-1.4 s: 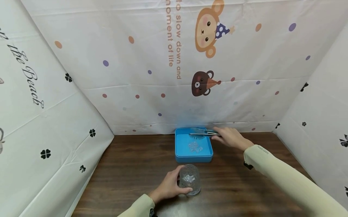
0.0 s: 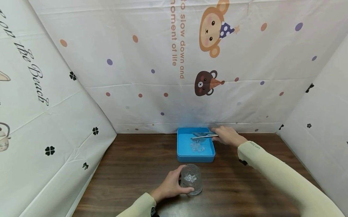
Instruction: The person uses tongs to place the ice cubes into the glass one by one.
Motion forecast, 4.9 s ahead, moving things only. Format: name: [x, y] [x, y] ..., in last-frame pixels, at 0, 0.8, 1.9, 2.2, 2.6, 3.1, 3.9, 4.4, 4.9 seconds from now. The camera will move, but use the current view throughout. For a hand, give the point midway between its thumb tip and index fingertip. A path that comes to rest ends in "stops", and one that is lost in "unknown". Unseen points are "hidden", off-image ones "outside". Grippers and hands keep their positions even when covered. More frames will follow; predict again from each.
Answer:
metal tongs: [207, 135] [206, 136] [205, 136] [205, 136] [206, 135] [207, 132] [211, 130] [211, 131] [209, 142]
clear ice cube: hidden hidden hidden hidden [198, 140] [198, 136] [200, 132] [200, 134] [196, 146]
right hand: [213, 136] [212, 137] [212, 138] [212, 138] [212, 137] [214, 133] [218, 133] [221, 136] [219, 147]

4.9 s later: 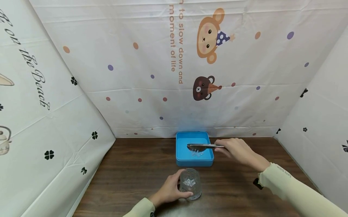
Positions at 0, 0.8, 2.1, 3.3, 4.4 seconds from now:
metal tongs: [207, 146] [207, 162] [206, 164] [209, 146] [205, 145]
clear ice cube: [195, 150] [191, 166] hidden hidden hidden
right hand: [218, 151] [219, 168] [214, 168] [217, 148] [213, 147]

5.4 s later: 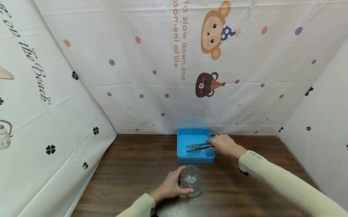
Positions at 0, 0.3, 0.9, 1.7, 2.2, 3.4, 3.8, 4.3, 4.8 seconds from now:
metal tongs: [202, 146] [202, 148] [202, 148] [204, 143] [205, 138] [207, 137] [207, 143] [206, 152] [206, 157]
clear ice cube: hidden hidden [192, 152] [193, 147] [193, 142] [193, 141] [192, 147] [190, 157] [190, 163]
right hand: [209, 148] [209, 151] [210, 150] [212, 147] [213, 141] [215, 139] [215, 146] [216, 156] [216, 162]

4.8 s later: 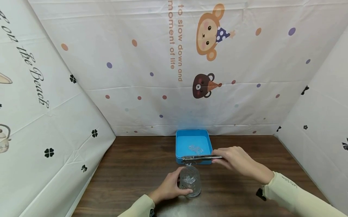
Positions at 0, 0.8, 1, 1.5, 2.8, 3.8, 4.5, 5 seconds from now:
metal tongs: [204, 157] [204, 158] [204, 158] [207, 154] [210, 138] [207, 142] stops
right hand: [214, 162] [213, 162] [213, 162] [214, 158] [219, 143] [216, 147] stops

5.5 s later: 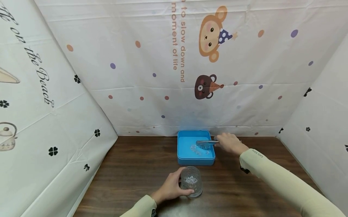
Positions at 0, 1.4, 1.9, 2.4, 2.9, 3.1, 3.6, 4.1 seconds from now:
metal tongs: [209, 142] [210, 135] [208, 142] [208, 157] [208, 162] [208, 161] stops
clear ice cube: [203, 146] [200, 137] [195, 145] [193, 161] [191, 167] [192, 177] hidden hidden
right hand: [218, 146] [220, 141] [217, 147] [218, 162] [217, 168] [216, 166] [215, 165] [216, 163]

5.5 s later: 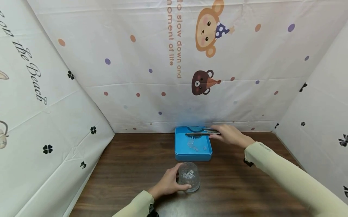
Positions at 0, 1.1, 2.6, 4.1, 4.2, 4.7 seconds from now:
clear ice cube: hidden hidden [193, 142] [195, 139] [196, 137] [198, 131]

